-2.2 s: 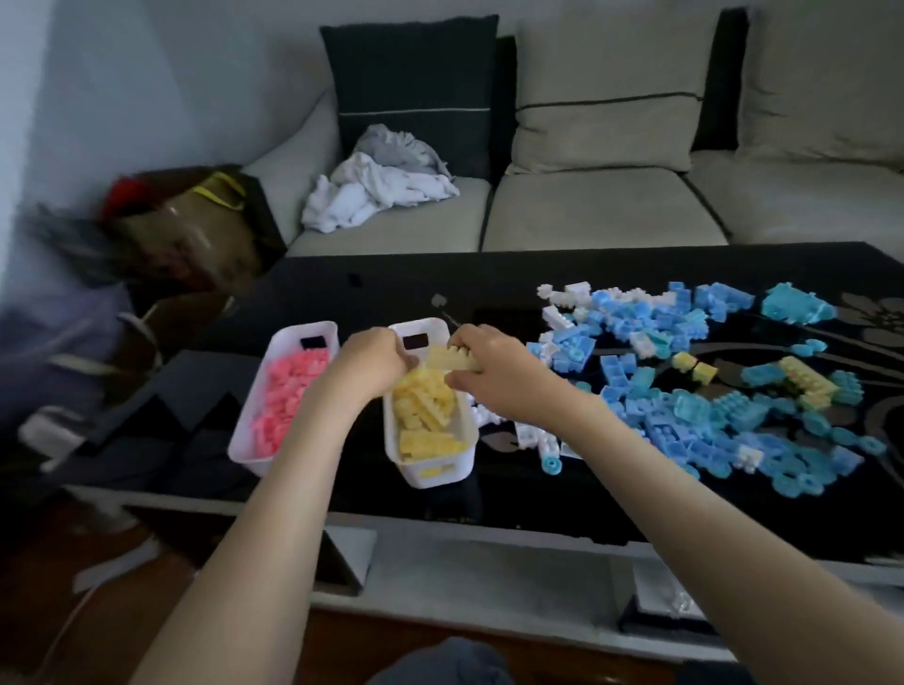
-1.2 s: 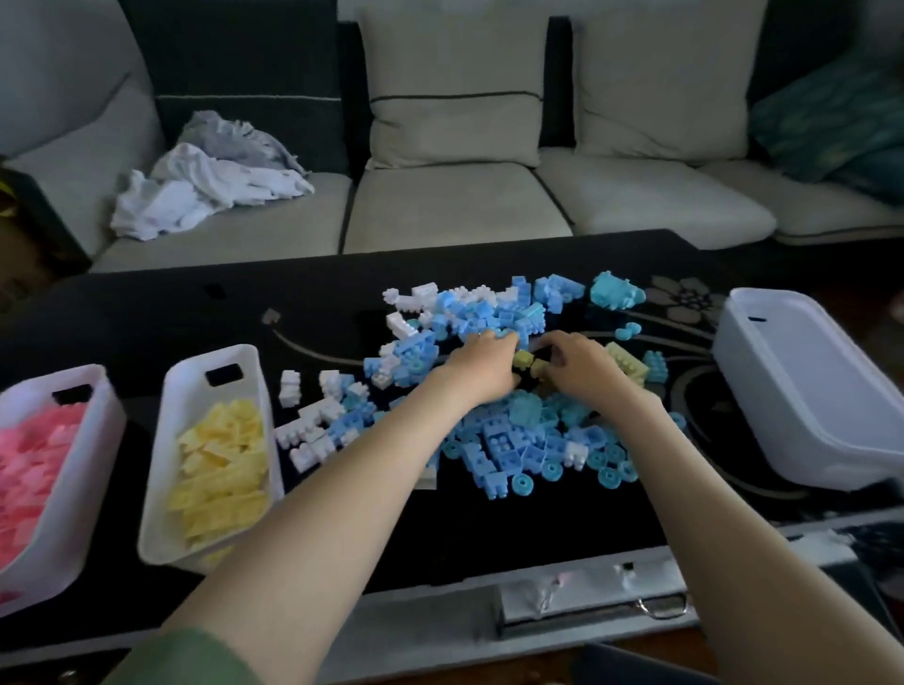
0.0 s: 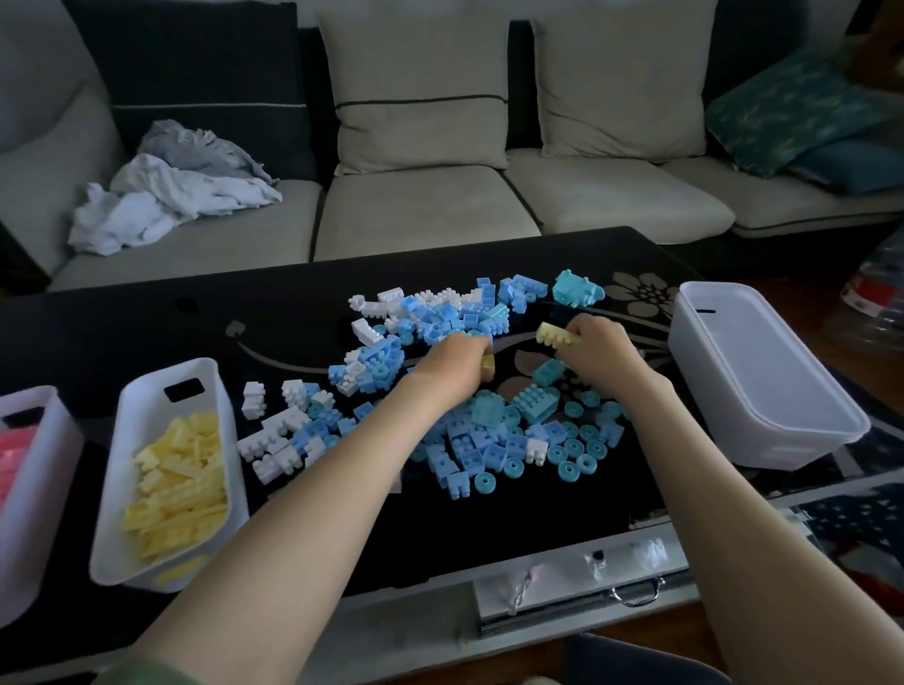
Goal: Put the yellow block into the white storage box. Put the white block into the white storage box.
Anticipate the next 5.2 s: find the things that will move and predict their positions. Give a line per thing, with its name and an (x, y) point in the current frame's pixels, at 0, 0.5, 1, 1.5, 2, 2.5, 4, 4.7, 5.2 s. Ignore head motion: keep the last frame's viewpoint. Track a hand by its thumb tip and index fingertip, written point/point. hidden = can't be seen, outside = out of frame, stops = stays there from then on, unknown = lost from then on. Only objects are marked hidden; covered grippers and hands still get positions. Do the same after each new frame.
white storage box of yellow blocks: (171, 477) (171, 477) (148, 492) (92, 490) (4, 486) (13, 484) stops
white storage box of pink blocks: (25, 494) (25, 494) (25, 494) (25, 494) outside outside stops
white storage box for white blocks: (763, 370) (763, 370) (763, 370) (763, 370) (763, 370) (763, 370) (768, 383) (493, 259) (106, 414)
long pale yellow block: (555, 336) (267, 380) hidden hidden hidden hidden hidden hidden hidden
small yellow block: (487, 366) (208, 400) hidden hidden hidden hidden hidden hidden hidden
left hand: (478, 365)/(487, 350) (269, 384)/(258, 379) (112, 476)/(91, 383) (11, 492)/outside (49, 442)/(27, 418) (456, 384)/(465, 351) (804, 433)/(785, 363) (455, 318)/(469, 308) (73, 440)/(121, 414)
right hand: (567, 344)/(572, 342) (286, 387)/(297, 372) (141, 498)/(135, 439) (117, 478)/(128, 445) (81, 473)/(90, 467) (476, 388)/(465, 382) (812, 389)/(794, 394) (509, 352)/(509, 353) (68, 523)/(126, 537)

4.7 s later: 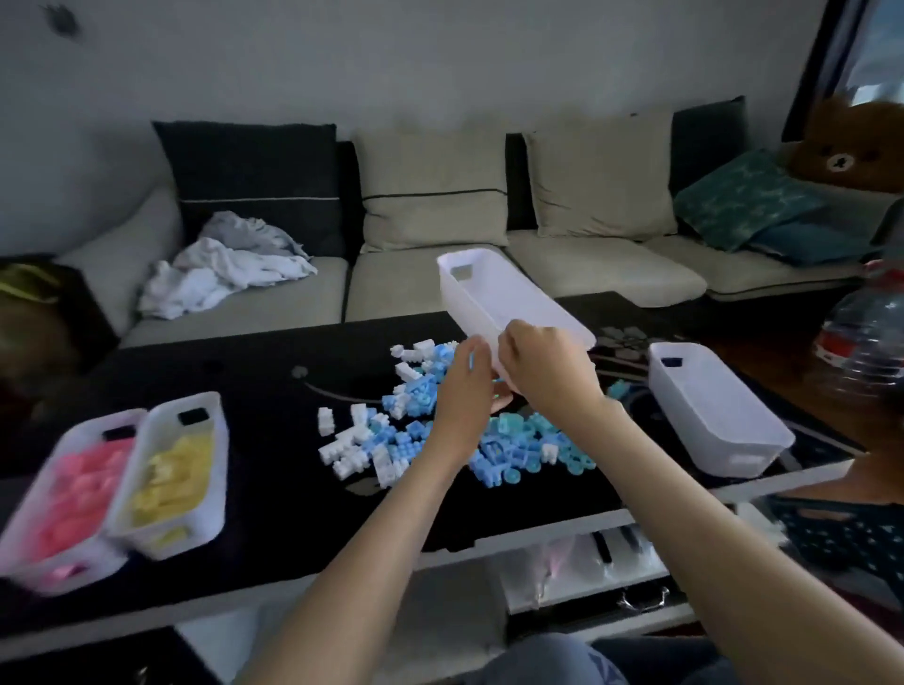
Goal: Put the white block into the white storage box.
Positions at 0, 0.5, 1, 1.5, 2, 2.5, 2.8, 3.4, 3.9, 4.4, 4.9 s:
white storage box for white blocks: (508, 308) (259, 407) (244, 474) (232, 484) stops
handful of white blocks: (345, 455) (345, 455) (345, 455) (346, 457) (347, 459) (333, 443) (334, 442) (247, 402) (234, 520) stops
long white block: (383, 465) (383, 465) (383, 465) (383, 465) (386, 465) (395, 421) (402, 429) (342, 414) (254, 464) (250, 490) (250, 490)
left hand: (486, 345)/(492, 341) (246, 421)/(260, 412) (198, 479)/(209, 489) (329, 448)/(330, 430) (347, 463)/(344, 431) (340, 464)/(349, 451) (344, 464)/(347, 446) (242, 401)/(248, 402) (210, 458)/(226, 452) (201, 456)/(227, 421) (188, 465)/(212, 436)
right hand: (522, 366)/(523, 363) (246, 470)/(270, 489) (244, 524)/(249, 523) (375, 470)/(379, 450) (382, 474)/(380, 457) (385, 427)/(392, 414) (390, 434)/(396, 420) (328, 424)/(331, 407) (248, 483)/(229, 431) (307, 440)/(313, 411) (323, 469)/(314, 426)

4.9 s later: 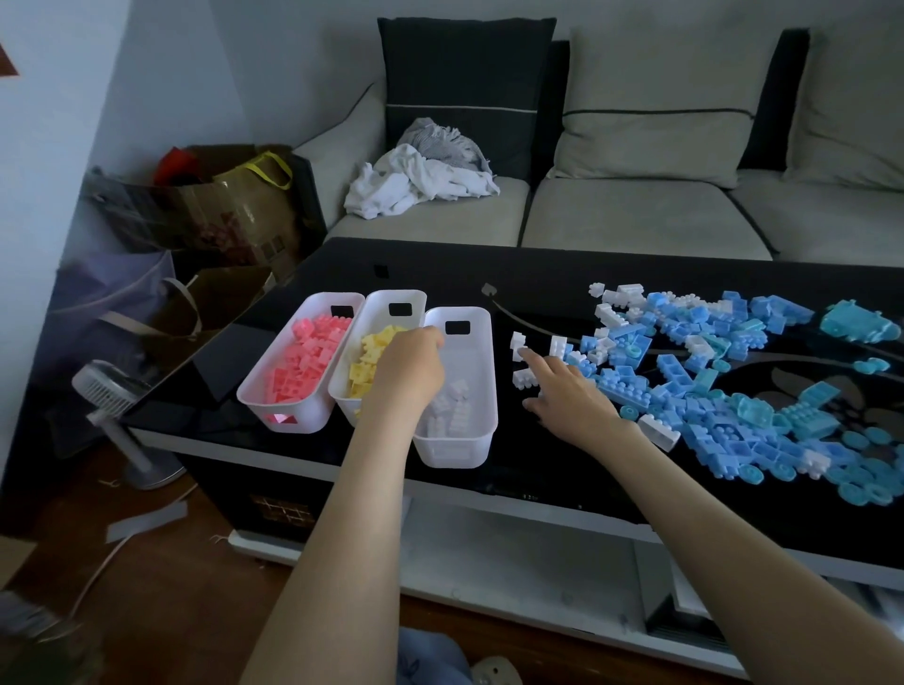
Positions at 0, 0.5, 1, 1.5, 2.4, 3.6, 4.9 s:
wide white block: (658, 432) (658, 432) (658, 432) (663, 435) (588, 366) (514, 305) hidden
small white block: (517, 345) (517, 345) (517, 345) (517, 345) (558, 342) hidden hidden
left hand: (416, 356)/(434, 333) (421, 350)/(440, 345) (418, 344)/(426, 319) (561, 382)/(572, 342) (552, 332)/(540, 329) (439, 332)/(451, 314) (548, 333)/(562, 319)
right hand: (525, 396)/(522, 350) (528, 391)/(525, 372) (471, 374)/(465, 345) (646, 428)/(651, 420) (587, 364)/(574, 353) (519, 307)/(517, 296) (609, 344)/(606, 323)

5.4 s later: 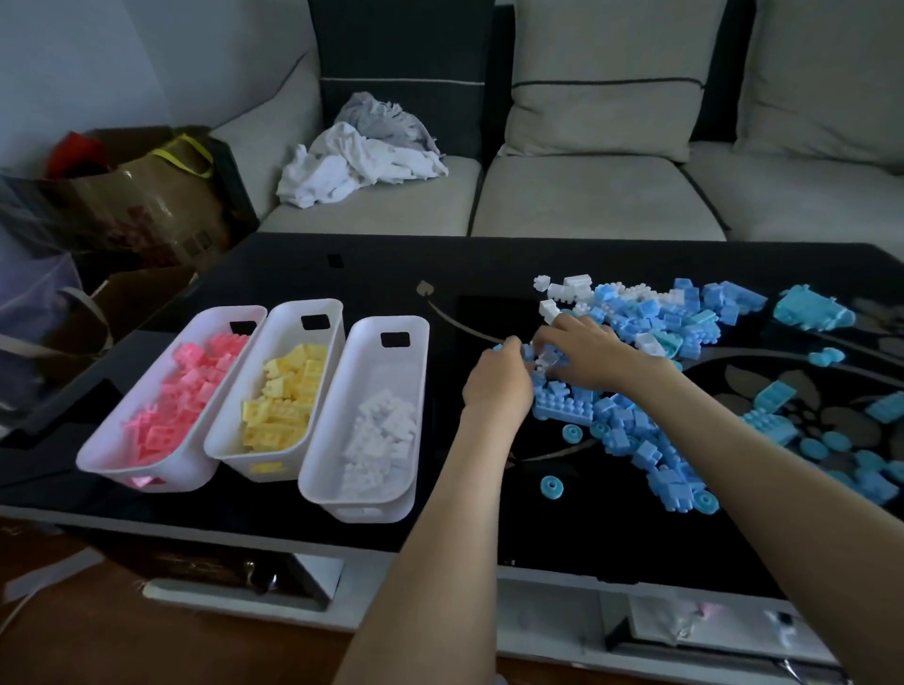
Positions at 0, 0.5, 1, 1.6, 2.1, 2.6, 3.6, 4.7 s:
few white blocks: (548, 356) (540, 376) (540, 380) (560, 363) (560, 377) (529, 347) hidden hidden
white block: (648, 345) (648, 345) (648, 345) (648, 345) (648, 345) (648, 345) (649, 342) (630, 342)
left hand: (521, 361)/(520, 353) (521, 371)/(509, 360) (475, 367)/(474, 371) (499, 394)/(501, 396) (520, 394)/(512, 400) (487, 348)/(485, 362) (521, 343)/(521, 315) (550, 302)/(551, 285)
right hand: (542, 368)/(535, 348) (545, 374)/(528, 365) (538, 381)/(524, 378) (558, 364)/(546, 354) (556, 379)/(547, 371) (522, 346)/(516, 337) (657, 340)/(638, 335) (629, 336)/(613, 342)

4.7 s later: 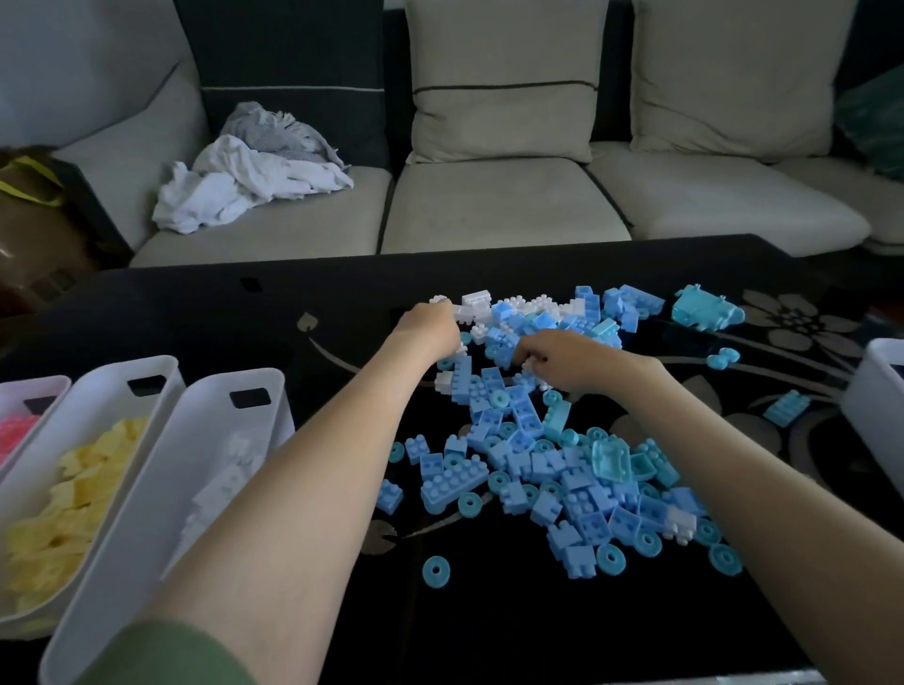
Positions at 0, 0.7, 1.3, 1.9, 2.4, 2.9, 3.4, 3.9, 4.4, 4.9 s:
white block: (531, 362) (541, 344) (211, 450) hidden hidden hidden hidden hidden hidden hidden
white block: (455, 336) (449, 360) hidden hidden hidden hidden hidden hidden hidden hidden
small white block: (444, 381) (444, 381) (444, 381) (435, 380) (364, 365) hidden hidden hidden hidden hidden
small blue block: hidden (549, 332) (419, 403) (249, 495) (249, 495) (228, 484) (369, 398) hidden hidden hidden
bunch of blue and white blocks: hidden hidden (523, 331) (523, 331) (523, 331) (523, 331) (523, 331) (523, 331) (516, 328) (519, 371)
left hand: (441, 327)/(444, 305) (447, 329)/(434, 321) (200, 395)/(185, 409) (211, 408)/(241, 415) (208, 405)/(249, 395) (232, 472)/(230, 466) (370, 392)/(357, 385) (422, 314)/(436, 292) (480, 293)/(484, 284) (494, 344)/(501, 332)
right hand: (528, 357)/(513, 364) (536, 333)/(518, 321) (190, 430)/(190, 371) (444, 376)/(427, 351) (359, 355)/(340, 338) (249, 425)/(237, 370) (392, 387)/(381, 360) (548, 298)/(541, 274) (515, 301)/(502, 282) (514, 354)/(503, 340)

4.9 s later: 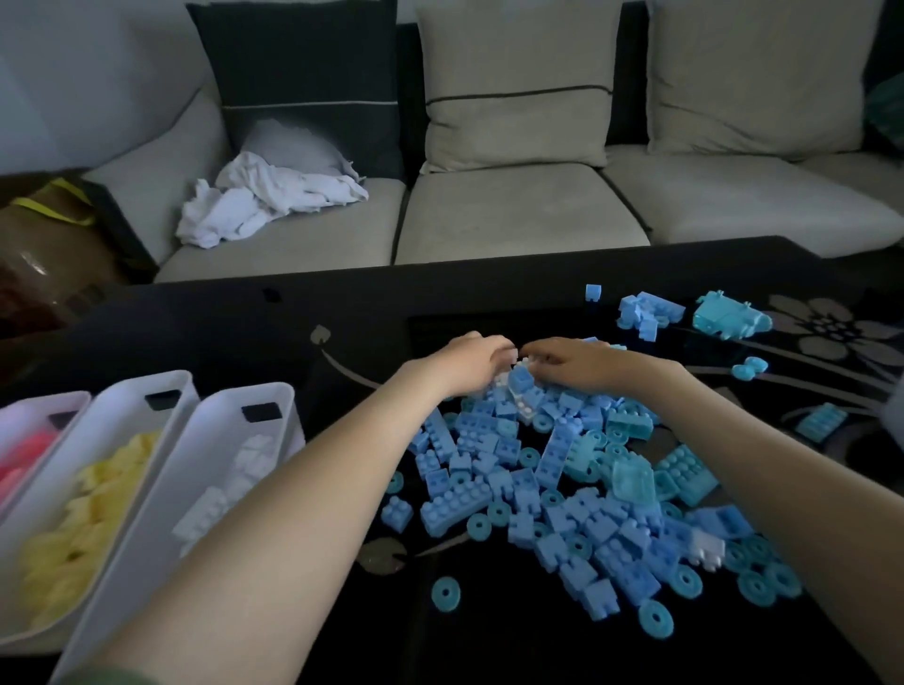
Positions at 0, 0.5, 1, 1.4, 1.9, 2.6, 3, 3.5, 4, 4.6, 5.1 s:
bunch of blue and white blocks: (530, 384) (520, 417) (520, 417) (520, 417) hidden hidden hidden hidden hidden hidden hidden
white block: hidden (487, 375) (381, 363) (183, 455) hidden hidden hidden hidden hidden hidden hidden
white studded block: hidden (537, 385) (496, 343) (197, 468) hidden hidden hidden hidden hidden hidden hidden
small white block: hidden hidden (464, 396) (464, 396) (464, 396) (466, 404) (446, 367) (218, 413) (189, 454) hidden hidden
small white block: hidden hidden hidden hidden (505, 396) (500, 403) (509, 371) (281, 419) hidden hidden hidden
small white block: hidden hidden hidden hidden hidden hidden (464, 417) (464, 417) (464, 417) (462, 412) (450, 396)
white block: hidden hidden hidden hidden hidden (521, 443) (521, 443) (521, 443) (521, 443) (516, 439) (518, 423)
left hand: (505, 356)/(512, 342) (503, 385)/(485, 373) (405, 374)/(367, 366) (180, 454)/(179, 446) (382, 382)/(405, 363) (459, 400)/(470, 383) (462, 353)/(463, 345) (246, 420)/(260, 412) (203, 472)/(218, 443) (439, 407)/(478, 395) (452, 383)/(462, 384)
right hand: (526, 365)/(514, 351) (533, 401)/(514, 374) (476, 349)/(473, 333) (172, 502)/(178, 449) (518, 395)/(484, 369) (498, 405)/(481, 393) (514, 360)/(508, 358) (278, 406)/(281, 410) (263, 469)/(249, 416) (515, 442)/(488, 418) (505, 438)/(495, 404)

